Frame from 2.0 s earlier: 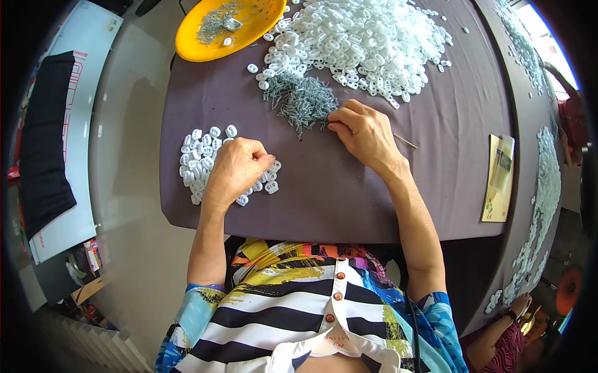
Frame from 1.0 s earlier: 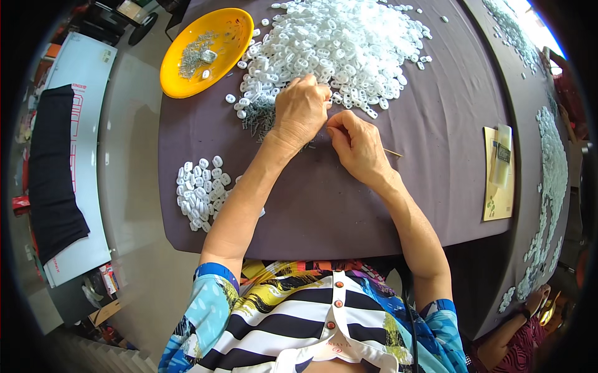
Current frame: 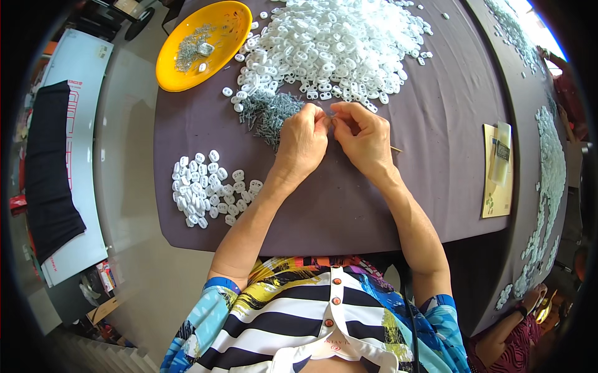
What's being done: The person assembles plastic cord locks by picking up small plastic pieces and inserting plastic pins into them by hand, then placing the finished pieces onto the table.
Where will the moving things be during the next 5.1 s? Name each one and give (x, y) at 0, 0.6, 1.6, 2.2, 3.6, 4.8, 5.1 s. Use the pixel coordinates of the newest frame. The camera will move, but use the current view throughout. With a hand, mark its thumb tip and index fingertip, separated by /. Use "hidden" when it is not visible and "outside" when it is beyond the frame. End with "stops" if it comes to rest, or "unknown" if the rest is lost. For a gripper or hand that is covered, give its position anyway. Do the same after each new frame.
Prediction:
small grey plastic pin: (332, 117) (340, 114) hidden (338, 110) (334, 115) (331, 114) (317, 103)
left hand: (327, 117)/(324, 123) (327, 116)/(326, 124) (330, 98)/(322, 89) (338, 109)/(341, 110) (333, 113)/(333, 113) (327, 111)/(329, 106) (314, 101)/(316, 99)
right hand: (341, 120)/(335, 108) (347, 113)/(344, 104) (348, 107)/(349, 107) (348, 106)/(347, 107) unknown

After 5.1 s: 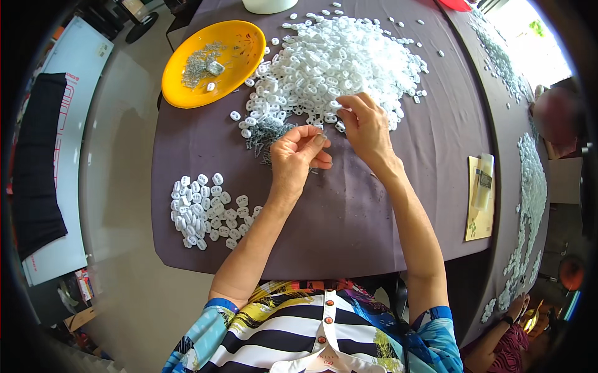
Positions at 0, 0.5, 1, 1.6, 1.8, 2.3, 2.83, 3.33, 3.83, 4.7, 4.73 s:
white oval plastic cord lock: hidden hidden (349, 141) (346, 143) (343, 145) (340, 147) stops
small grey plastic pin: (323, 137) (321, 134) (340, 145) (340, 150) (339, 149) hidden hidden hidden hidden hidden hidden
left hand: (321, 134)/(322, 133) (320, 133)/(321, 131) (337, 146)/(338, 147) (339, 150)/(338, 147) (339, 150)/(338, 146) (336, 149)/(334, 144) (332, 148)/(331, 140) (335, 145)/(337, 144) (329, 142)/(332, 142) stops
right hand: (347, 110)/(344, 101) (338, 109)/(335, 100) (355, 140)/(348, 131) (354, 144)/(349, 136) (352, 145)/(346, 138) (347, 148)/(343, 140) (341, 151)/(338, 138) (342, 156)/(336, 141) (334, 157)/(336, 136) (339, 158)/(341, 135) (339, 158)/(341, 136)

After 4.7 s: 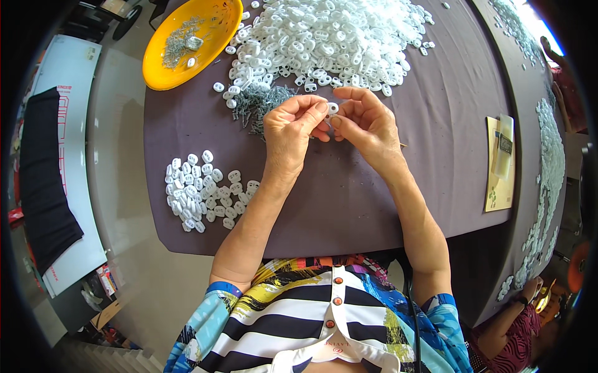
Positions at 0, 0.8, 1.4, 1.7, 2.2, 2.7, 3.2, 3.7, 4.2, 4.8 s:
left hand: (323, 101)/(328, 102) (323, 101)/(327, 98) (318, 97)/(322, 91) (323, 101)/(326, 99) (334, 108)/(340, 106) (332, 107)/(337, 104) (330, 109)/(333, 97) (319, 99)/(321, 95) (320, 101)/(321, 97) (325, 105)/(325, 100)
right hand: (336, 119)/(336, 94) (336, 120)/(337, 100) (333, 127)/(336, 110) (341, 118)/(342, 112) (344, 114)/(342, 110) (347, 110)/(342, 108) (346, 110)/(340, 107) (345, 112)/(343, 110) stops

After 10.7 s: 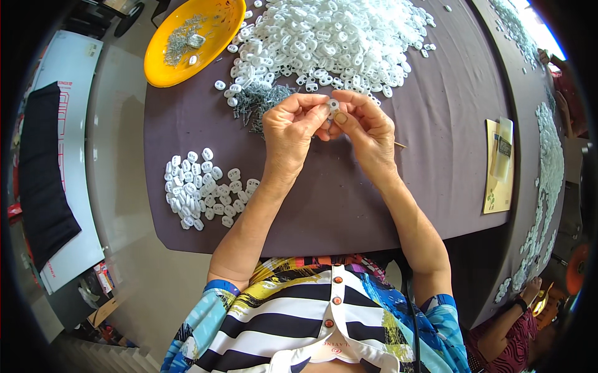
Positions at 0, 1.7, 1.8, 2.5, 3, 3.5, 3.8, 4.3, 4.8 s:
white oval plastic cord lock: (333, 106) (335, 114) (335, 114) (334, 115) (332, 112) (254, 163) (251, 179) stops
left hand: (324, 104)/(327, 100) (326, 109)/(317, 104) (326, 109)/(318, 105) (325, 110)/(318, 107) (325, 109)/(321, 102) (250, 159)/(254, 158) (248, 173)/(249, 170) (308, 134)/(308, 130) (333, 114)/(333, 123)
right hand: (339, 114)/(336, 97) (333, 123)/(327, 107) (334, 122)/(328, 107) (334, 120)/(328, 110) (331, 119)/(326, 106) (342, 117)/(340, 113) (332, 126)/(329, 120) (340, 123)/(334, 117) (339, 124)/(336, 111)

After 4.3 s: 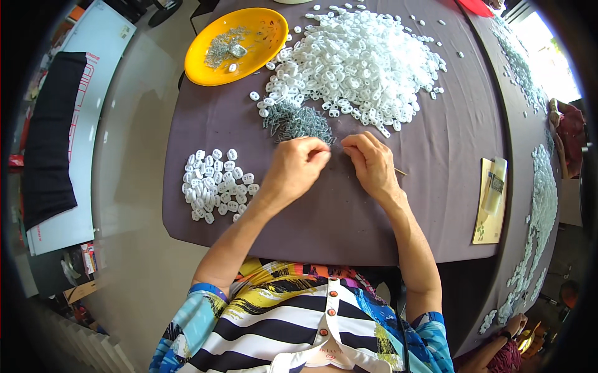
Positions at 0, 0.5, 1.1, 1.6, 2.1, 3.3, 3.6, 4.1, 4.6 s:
small grey plastic pin: (342, 149) (348, 145) (355, 137) stops
left hand: (326, 152)/(326, 149) (348, 139)/(347, 147) (351, 131)/(355, 140) (348, 131)/(351, 138) (349, 134)/(350, 144) (348, 131)/(349, 149) (346, 129)/(347, 149) (347, 129)/(349, 146) (352, 139)/(351, 143)
right hand: (353, 148)/(349, 142) (352, 149)/(351, 137) (359, 140)/(357, 135) (356, 141)/(354, 137) (356, 144)/(354, 144) (356, 143)/(353, 145) stops

